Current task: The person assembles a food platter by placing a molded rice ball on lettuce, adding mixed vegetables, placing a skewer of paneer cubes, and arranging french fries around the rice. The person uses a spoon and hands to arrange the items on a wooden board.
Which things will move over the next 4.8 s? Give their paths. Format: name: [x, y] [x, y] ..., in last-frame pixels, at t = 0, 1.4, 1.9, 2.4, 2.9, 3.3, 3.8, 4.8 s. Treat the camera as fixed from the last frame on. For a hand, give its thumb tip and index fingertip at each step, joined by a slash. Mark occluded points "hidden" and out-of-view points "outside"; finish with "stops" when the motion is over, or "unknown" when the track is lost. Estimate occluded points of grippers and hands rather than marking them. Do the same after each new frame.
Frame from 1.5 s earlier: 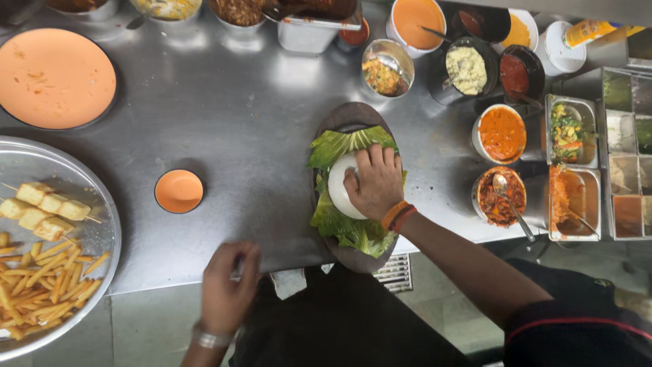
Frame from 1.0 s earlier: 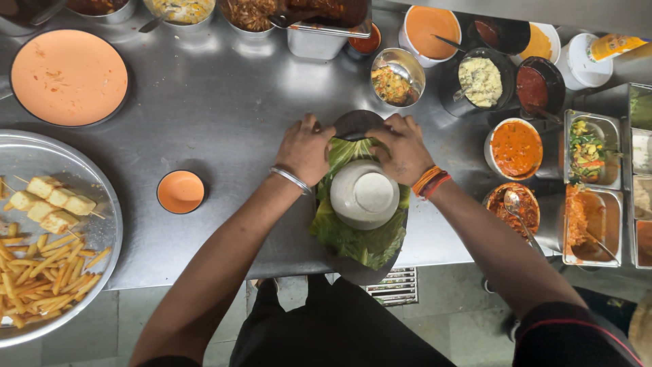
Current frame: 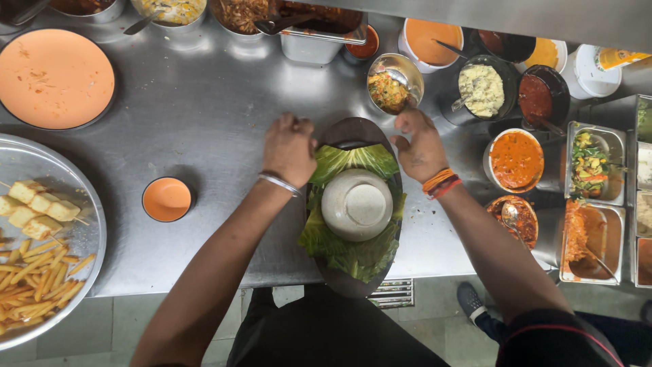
white bowl: [357, 205] [357, 205] [357, 205] [346, 203] [345, 210] [358, 217] [364, 217] [368, 221]
left hand: [313, 146]/[309, 131] [314, 146]/[311, 142] [308, 150]/[302, 144] [294, 185]/[288, 183] [263, 245]/[260, 237] [355, 228]/[351, 179] [361, 230]/[377, 179] [364, 235]/[373, 182]
right hand: [394, 138]/[398, 122] [385, 143]/[383, 133] [376, 138]/[376, 128] [327, 210]/[336, 187] [329, 211]/[336, 190] [410, 232]/[437, 213] [445, 300]/[469, 288] [426, 268]/[443, 256]

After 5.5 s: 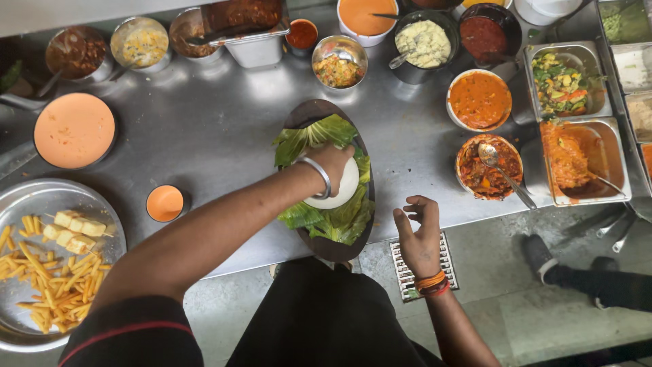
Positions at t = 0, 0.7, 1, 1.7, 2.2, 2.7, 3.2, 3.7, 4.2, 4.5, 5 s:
white bowl: [330, 178] [323, 173] [327, 166] [323, 87] [249, 112] [179, 140] [195, 154] stops
metal spoon: [506, 175] [506, 175] [506, 175] [506, 175] [506, 175] [506, 175] [506, 175] [506, 175] [506, 175] [506, 175] [506, 193]
left hand: [329, 191]/[348, 147] [325, 177]/[331, 141] [321, 167]/[334, 147] [252, 96]/[252, 89] [198, 252]/[197, 243] [151, 324]/[150, 319] [204, 278]/[208, 271] [279, 279]/[284, 272] [389, 320]/[388, 307] [386, 296]/[384, 283] [410, 262]/[410, 250]
right hand: [397, 211]/[408, 200] [369, 195]/[369, 159] [359, 185]/[340, 151] [354, 89]/[351, 80] [273, 118]/[270, 113] [201, 154]/[202, 154] [256, 283]/[258, 276] [403, 345]/[400, 337] [534, 293]/[528, 286] [510, 260]/[507, 251] [526, 216]/[539, 225]

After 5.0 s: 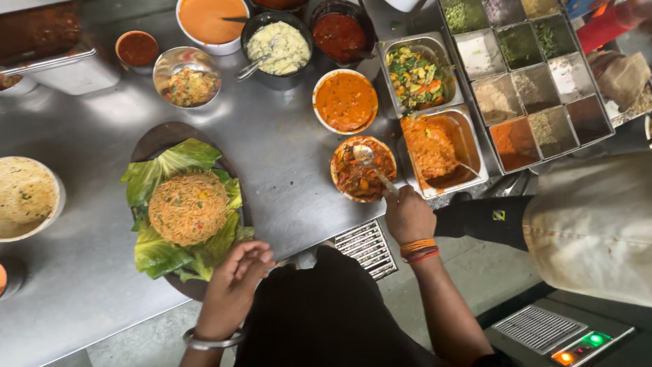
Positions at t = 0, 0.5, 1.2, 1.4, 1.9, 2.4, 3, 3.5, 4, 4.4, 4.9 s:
metal spoon: [379, 173] [437, 149] [474, 116] [486, 109] [437, 55] [194, 187] [118, 266] [124, 270] [133, 288] [135, 279] [139, 247]
steel pan of mixed vegetables: [420, 74] [420, 74] [417, 64] [424, 56] [392, 57] [139, 238] outside [54, 298] [39, 305] [40, 300] [50, 298]
left hand: [267, 260]/[269, 248] [381, 107]/[371, 117] [401, 70]/[392, 63] [403, 59]/[395, 48] [358, 76]/[344, 68] [92, 283]/[83, 280] outside [14, 331]/[8, 345] outside/[6, 353] outside/[8, 334] outside/[13, 337]
right hand: [387, 192]/[400, 198] [464, 169]/[454, 166] [507, 135]/[495, 129] [512, 133]/[507, 124] [475, 83]/[470, 77] [206, 218]/[174, 211] [61, 302]/[71, 296] [90, 293]/[97, 286] [99, 314]/[87, 309] [100, 302]/[103, 296] [111, 268]/[115, 267]

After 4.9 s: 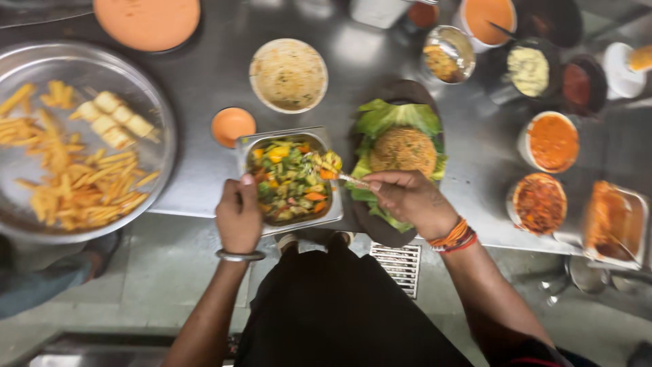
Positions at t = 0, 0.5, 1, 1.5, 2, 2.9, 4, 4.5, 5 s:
metal spoon: [342, 176] [436, 133] [348, 153] [314, 194] [319, 191] [426, 126] [429, 142] [428, 144] [435, 138]
steel pan of mixed vegetables: [290, 180] [300, 184] [304, 180] [291, 184] [292, 185] [293, 185] stops
left hand: [249, 176]/[251, 195] [272, 168]/[258, 193] [272, 164]/[265, 183] [242, 161]/[256, 169] [246, 159]/[256, 169] [250, 157]/[251, 176] [256, 155]/[255, 175] stops
right hand: [377, 188]/[366, 187] [470, 147]/[456, 136] [376, 173]/[359, 156] [322, 199]/[317, 196] [340, 198]/[331, 193] [458, 138]/[445, 127] [457, 163]/[443, 146] [454, 165]/[440, 149] [459, 161]/[448, 141]

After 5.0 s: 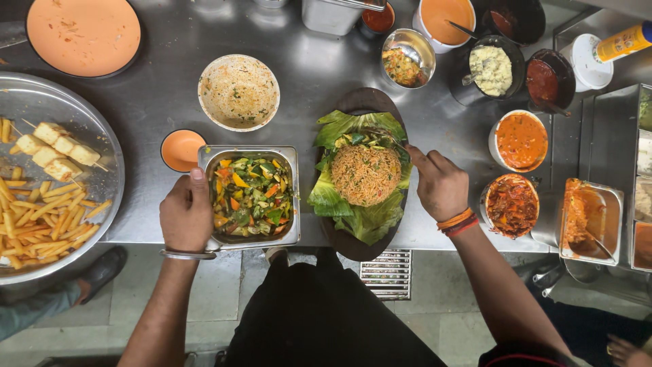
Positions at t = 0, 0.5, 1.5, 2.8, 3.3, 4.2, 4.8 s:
metal spoon: [393, 143] [393, 143] [269, 200] [276, 198] [365, 140] [373, 135] [326, 154]
steel pan of mixed vegetables: [250, 196] [251, 195] [238, 194] [232, 195] [238, 192] [240, 194] [250, 193]
left hand: [200, 170]/[205, 189] [205, 176]/[202, 194] [193, 192]/[191, 192] [176, 196]/[188, 195] [182, 194]/[192, 195] [184, 193]/[193, 199] [201, 187]/[202, 194]
right hand: [420, 166]/[406, 147] [423, 168]/[408, 150] [298, 220]/[282, 200] [297, 207]/[288, 201] [392, 157]/[384, 149] [405, 157]/[388, 139] [359, 177]/[341, 159]

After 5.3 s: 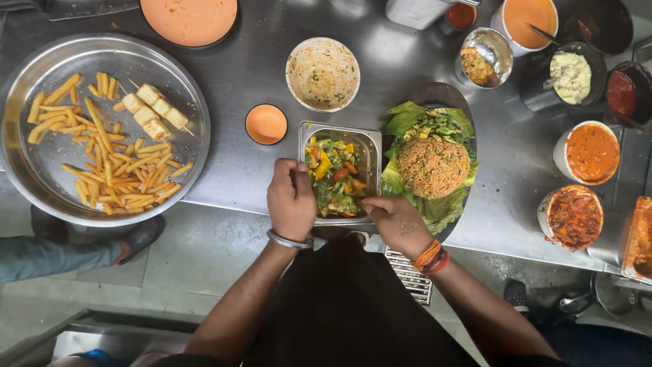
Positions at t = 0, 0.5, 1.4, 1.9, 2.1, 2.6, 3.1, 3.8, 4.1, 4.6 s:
metal spoon: [354, 200] [359, 190] [486, 153] [495, 152] [494, 149] [492, 152] [491, 143] [351, 190] [356, 186] [361, 183]
left hand: [300, 165]/[299, 167] [288, 168]/[292, 175] [289, 161]/[292, 172] [291, 159]/[291, 171] [291, 159]/[290, 172] [289, 160]/[291, 171] [293, 162]/[294, 170] [285, 164]/[287, 167] stops
right hand: [368, 207]/[360, 200] [380, 201]/[369, 194] [500, 175]/[496, 158] [504, 179]/[504, 158] [504, 179]/[503, 158] [506, 178]/[503, 157] [501, 175]/[496, 158] [365, 195]/[358, 189] [374, 193]/[365, 187] [376, 192]/[368, 186]

